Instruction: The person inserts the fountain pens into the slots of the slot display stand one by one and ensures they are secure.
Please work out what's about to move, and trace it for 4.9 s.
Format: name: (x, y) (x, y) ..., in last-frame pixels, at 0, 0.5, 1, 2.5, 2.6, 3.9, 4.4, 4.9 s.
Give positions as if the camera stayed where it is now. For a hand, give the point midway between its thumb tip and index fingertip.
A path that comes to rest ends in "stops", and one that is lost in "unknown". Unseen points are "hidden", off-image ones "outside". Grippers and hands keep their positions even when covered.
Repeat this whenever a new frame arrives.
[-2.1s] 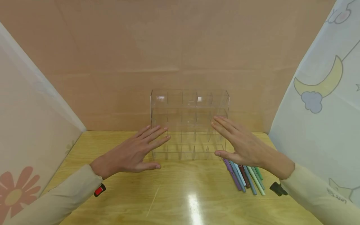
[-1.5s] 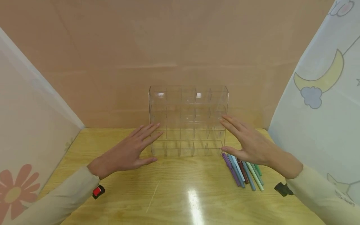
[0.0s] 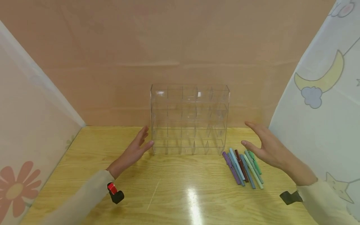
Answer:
left hand: (151, 134) (152, 132) (153, 134) (157, 139) stops
right hand: (247, 133) (251, 136) (254, 138) (260, 146) (260, 146) (254, 147) stops

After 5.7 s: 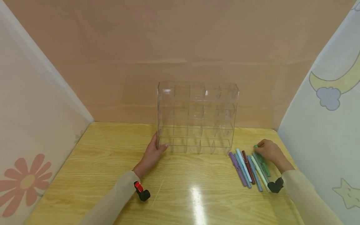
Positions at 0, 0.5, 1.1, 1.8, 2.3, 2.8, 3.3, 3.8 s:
green fountain pen: (263, 161) (268, 161) (271, 161) (272, 155) (273, 151) (266, 147) (252, 144) (239, 140)
right hand: (262, 149) (269, 149) (274, 148) (278, 144) (278, 140) (270, 136) (257, 132) (243, 129)

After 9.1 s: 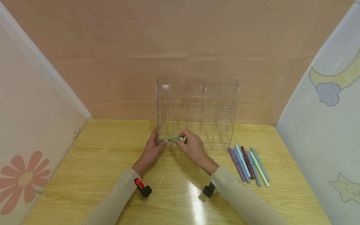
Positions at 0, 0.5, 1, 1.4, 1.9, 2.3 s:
right hand: (179, 142) (179, 142) (178, 142) (179, 141) (183, 140) (194, 141)

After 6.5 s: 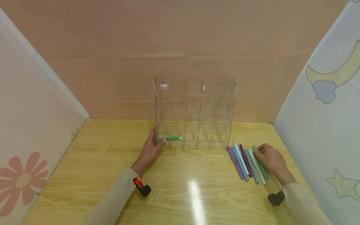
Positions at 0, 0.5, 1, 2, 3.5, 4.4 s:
grey-green fountain pen: (261, 162) (262, 163) (263, 160) (266, 154) (263, 142) (252, 138)
right hand: (262, 153) (263, 152) (267, 148) (272, 143) (271, 136) (259, 133)

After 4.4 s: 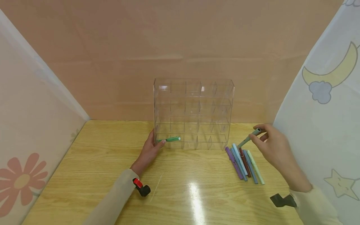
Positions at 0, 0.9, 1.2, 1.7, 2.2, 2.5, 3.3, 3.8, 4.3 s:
grey-green fountain pen: (249, 138) (234, 138) (228, 138) (220, 137) (209, 135) (203, 136) (193, 136) (189, 137) (188, 139)
right hand: (257, 133) (241, 136) (236, 137) (227, 137) (216, 136) (209, 137) (198, 136) (194, 138) (192, 140)

